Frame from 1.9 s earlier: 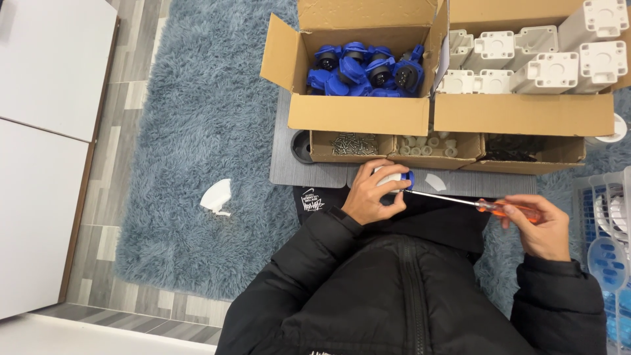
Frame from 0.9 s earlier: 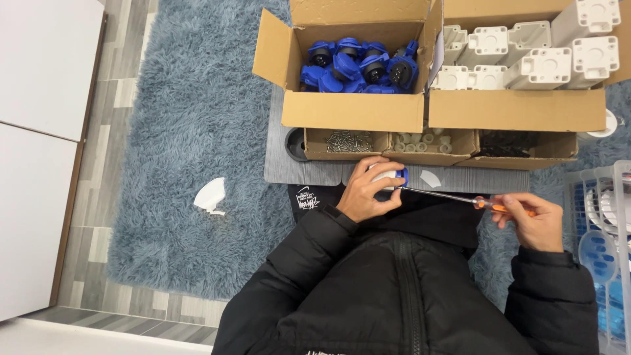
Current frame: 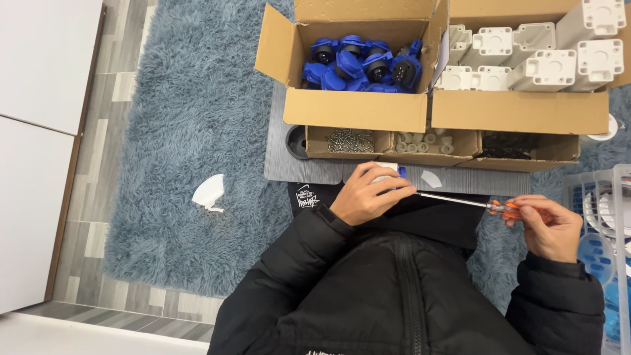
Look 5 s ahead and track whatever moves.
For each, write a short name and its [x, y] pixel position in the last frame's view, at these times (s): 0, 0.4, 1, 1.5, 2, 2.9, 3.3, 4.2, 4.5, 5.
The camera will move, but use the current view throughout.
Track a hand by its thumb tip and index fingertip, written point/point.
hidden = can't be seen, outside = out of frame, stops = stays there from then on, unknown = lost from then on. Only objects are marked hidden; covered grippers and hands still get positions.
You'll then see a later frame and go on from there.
orange-handled screwdriver: [491, 206] [491, 204] [493, 201] [496, 197] [491, 202] [476, 201] [474, 197] stops
left hand: [406, 190]/[414, 188] [377, 167]/[381, 167] [383, 182]/[374, 176] [401, 193]/[394, 167] [380, 192]/[394, 172] [398, 189]/[401, 178] [397, 186]/[401, 176] stops
right hand: [521, 207]/[518, 202] [523, 207]/[520, 201] [526, 213]/[524, 200] [544, 209]/[535, 201] [542, 207]/[535, 204] [523, 203]/[517, 201] [518, 197]/[511, 196] [506, 198]/[493, 185] [498, 198]/[497, 193] [500, 192]/[491, 196]

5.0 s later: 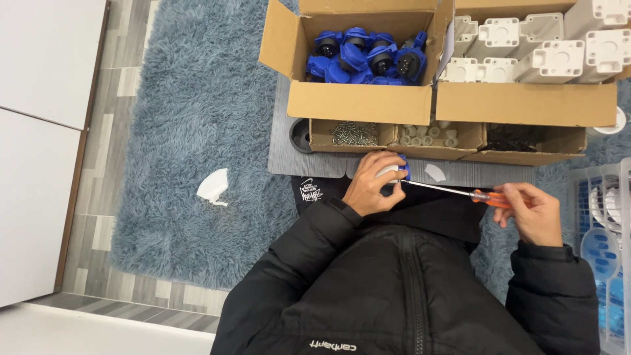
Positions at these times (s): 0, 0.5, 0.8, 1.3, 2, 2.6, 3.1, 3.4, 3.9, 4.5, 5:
right hand: [505, 188]/[496, 192] [500, 197]/[497, 188] [501, 195]/[504, 189] [500, 191]/[498, 189] [498, 198]/[502, 190] [498, 200]/[501, 190] [497, 200]/[504, 193] [493, 199]/[499, 192] [494, 200]/[502, 193] [499, 180]/[502, 177] [499, 187]/[501, 180]

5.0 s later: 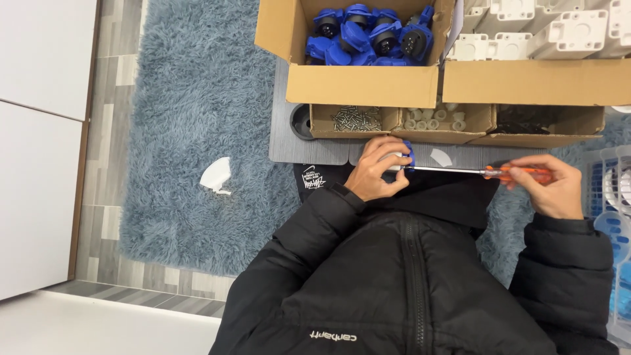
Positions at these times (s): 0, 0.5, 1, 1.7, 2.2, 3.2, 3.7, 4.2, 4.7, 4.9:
orange-handled screwdriver: [485, 173] [486, 174] [491, 176] [477, 197] [409, 207] [413, 212] [412, 213] [411, 212] [411, 214] [416, 221]
blue and black capped socket: [409, 156] [410, 156] [409, 155] [411, 156] [410, 158] [409, 159] [406, 162] [402, 162] [391, 166] [395, 177]
left hand: [400, 167]/[408, 163] [403, 166]/[409, 163] [408, 166]/[410, 164] [394, 161]/[394, 159] [343, 126]/[342, 125] [405, 178]/[421, 156] [398, 180]/[419, 160] [406, 182]/[418, 158] [398, 182]/[403, 151] [410, 197]/[407, 169]
right hand: [511, 171]/[512, 164] [510, 171]/[512, 164] [512, 182]/[520, 174] [498, 202]/[499, 194] [419, 212]/[416, 199] [420, 215]/[413, 206] [420, 215]/[414, 207] [419, 214]/[413, 206] [420, 215]/[415, 205] [428, 210]/[425, 206]

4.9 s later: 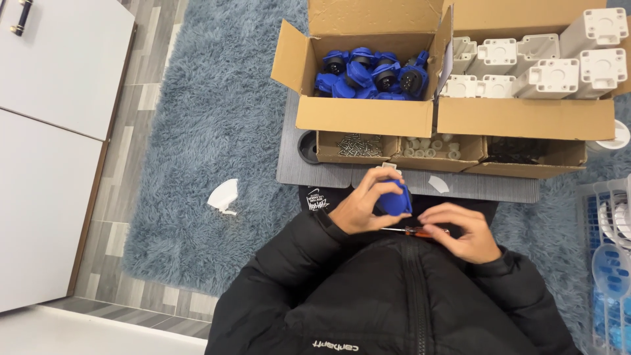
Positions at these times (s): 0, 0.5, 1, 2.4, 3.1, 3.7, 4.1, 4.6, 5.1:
orange-handled screwdriver: [406, 231] [406, 231] [406, 231] [406, 231] [402, 230] [413, 228] [436, 207] [424, 193] [422, 192]
blue and black capped socket: [393, 198] [406, 207] [406, 209] [361, 187] [349, 179] [346, 178] [355, 172] [362, 172] [361, 174]
left hand: [406, 215]/[403, 188] [416, 228]/[410, 198] [416, 229]/[407, 202] [373, 202]/[355, 182] [341, 187]/[345, 165] [325, 172]/[348, 161] [341, 166]/[357, 157] [351, 165]/[366, 156] [358, 158]/[368, 165]
right hand: [424, 229]/[422, 225] [420, 190]/[416, 183] [419, 189]/[413, 192] [588, 148]/[583, 145] [404, 233]/[401, 227] [424, 239]/[419, 226] [455, 226]/[453, 209] [455, 212]/[454, 201] [450, 211]/[449, 201]

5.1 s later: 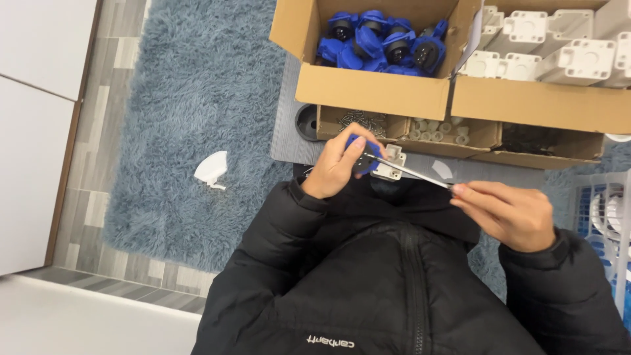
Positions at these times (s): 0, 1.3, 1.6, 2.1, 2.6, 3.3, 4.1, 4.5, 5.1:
blue and black capped socket: [363, 155] [364, 151] [366, 150] [362, 143] [364, 143] [368, 147] [366, 135] stops
left hand: [365, 139]/[375, 146] [362, 130]/[375, 138] [365, 128]/[378, 137] [356, 124]/[373, 129] [360, 126]/[377, 131] [364, 121]/[378, 135] [356, 112]/[374, 126] stops
right hand: [456, 200]/[457, 189] [453, 201]/[459, 183] [455, 198]/[467, 184] [458, 200]/[470, 184] [454, 197]/[469, 186] [449, 197]/[465, 185] [444, 192]/[459, 181] [450, 191]/[467, 183] [451, 191]/[467, 182]

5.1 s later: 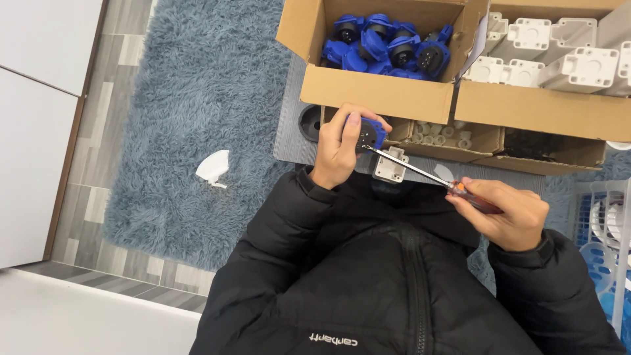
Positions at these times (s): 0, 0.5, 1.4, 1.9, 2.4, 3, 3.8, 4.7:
orange-handled screwdriver: [448, 185] [448, 186] [432, 206] [436, 194] [420, 211] [402, 214] hidden [417, 221]
blue and black capped socket: [368, 135] [371, 142] [372, 152] [370, 141] [357, 139] [361, 147] [401, 184] [405, 200]
left hand: [358, 115]/[378, 124] [361, 114]/[380, 132] [358, 128]/[383, 133] [361, 115]/[379, 125] [334, 119]/[369, 121] [377, 162]/[375, 125] [395, 166]/[421, 166] [402, 185]/[419, 202]
right hand: [451, 195]/[467, 187] [453, 190]/[466, 185] [443, 209]/[436, 208] [436, 204]/[445, 192] [431, 220]/[424, 212] [410, 224]/[408, 213] [386, 195]/[407, 168] [453, 200]/[432, 194]

